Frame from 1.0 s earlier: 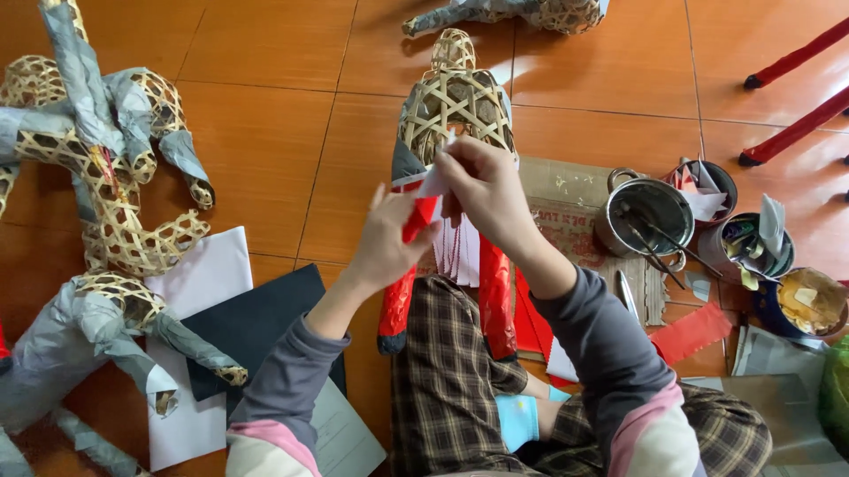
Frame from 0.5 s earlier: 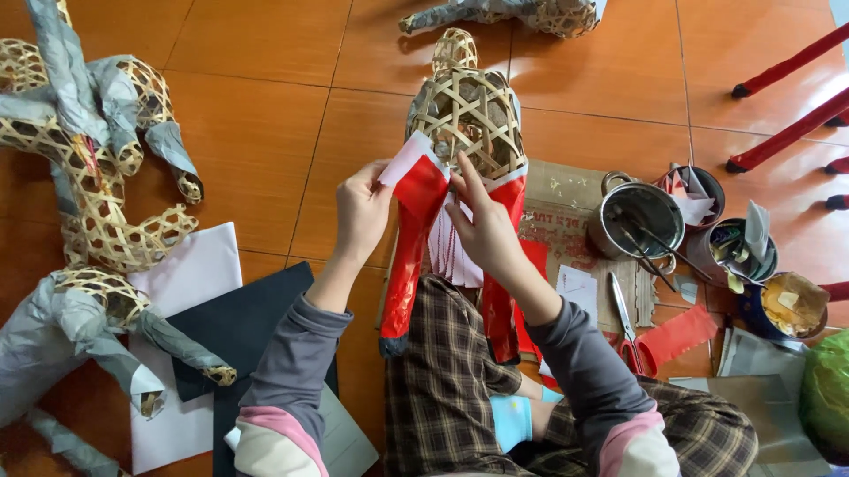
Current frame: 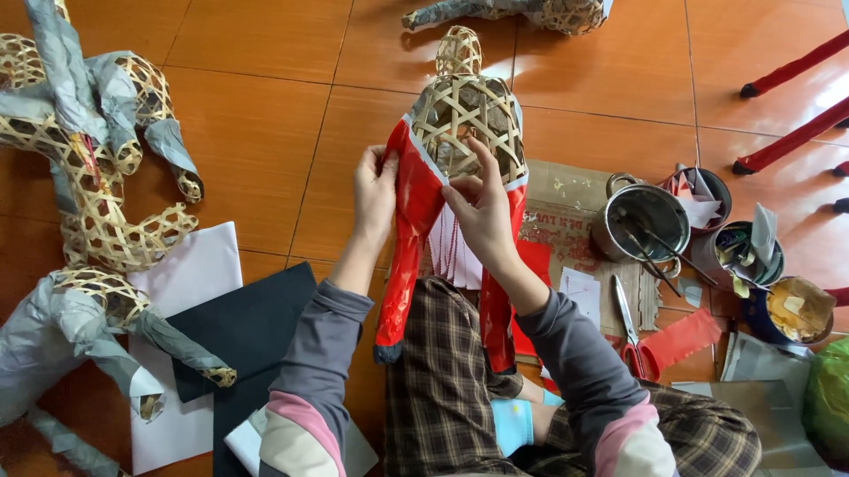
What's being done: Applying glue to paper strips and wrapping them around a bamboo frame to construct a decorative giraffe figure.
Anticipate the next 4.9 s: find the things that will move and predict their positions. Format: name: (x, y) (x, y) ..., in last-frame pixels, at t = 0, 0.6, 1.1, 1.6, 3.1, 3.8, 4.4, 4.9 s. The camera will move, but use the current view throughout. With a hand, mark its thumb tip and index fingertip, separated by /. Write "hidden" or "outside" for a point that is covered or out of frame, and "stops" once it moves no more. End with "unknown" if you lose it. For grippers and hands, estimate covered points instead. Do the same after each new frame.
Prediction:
woven bamboo animal frame with red legs: (462, 175) (466, 174) (467, 176) (465, 177) (441, 155) (421, 156) stops
bunch of red paper strips with white backs: (533, 272) (533, 272) (533, 272) (533, 272) (533, 272) (533, 272) (533, 272) (546, 292)
left hand: (393, 150)/(399, 155) (401, 145)/(406, 140) (405, 127)/(416, 153) (430, 259)/(411, 220) (404, 317)/(396, 271) (546, 333)/(531, 320) (544, 331)/(524, 312) (552, 322)/(534, 316)
right hand: (446, 191)/(474, 138) (450, 185)/(471, 136) (446, 181)/(475, 129) (457, 191)/(459, 149) (484, 334)/(500, 273) (576, 336)/(580, 327) (572, 327)/(572, 315) (561, 330)/(555, 316)

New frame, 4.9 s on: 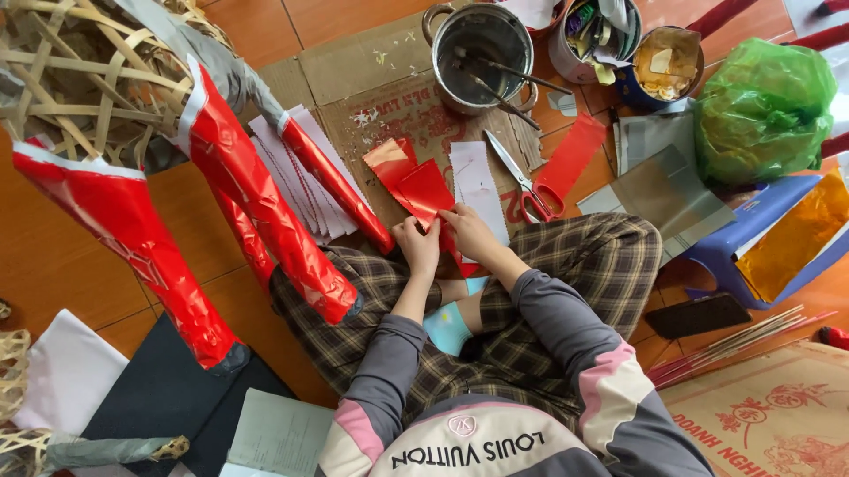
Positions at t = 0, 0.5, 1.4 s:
bunch of red paper strips with white backs: (419, 193) (414, 204) (471, 188)
left hand: (438, 222)/(421, 224) (411, 218)/(395, 206) (457, 241)/(440, 220)
right hand: (450, 225)/(440, 212) (461, 227)/(444, 213) (483, 200)/(476, 190)

